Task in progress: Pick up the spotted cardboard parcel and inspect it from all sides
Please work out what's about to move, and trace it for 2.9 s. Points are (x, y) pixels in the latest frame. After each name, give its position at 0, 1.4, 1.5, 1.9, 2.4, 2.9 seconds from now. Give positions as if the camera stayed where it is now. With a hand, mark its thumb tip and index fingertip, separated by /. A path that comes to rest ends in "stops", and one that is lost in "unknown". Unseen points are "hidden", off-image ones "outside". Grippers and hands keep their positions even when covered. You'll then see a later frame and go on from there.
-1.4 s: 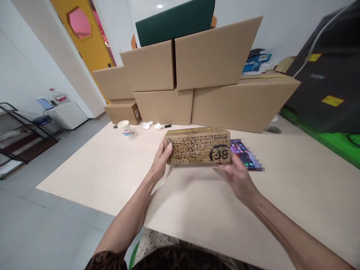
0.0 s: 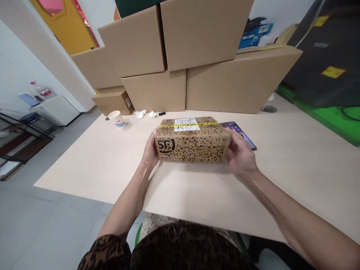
left hand: (157, 128)/(163, 128) (150, 128)/(159, 126) (151, 128)/(160, 127) (168, 133)/(164, 126) (160, 130)/(164, 122) (160, 136)/(155, 120)
right hand: (233, 132)/(225, 129) (242, 129)/(228, 127) (237, 130)/(227, 128) (222, 135)/(217, 129) (236, 130)/(224, 126) (230, 130)/(221, 128)

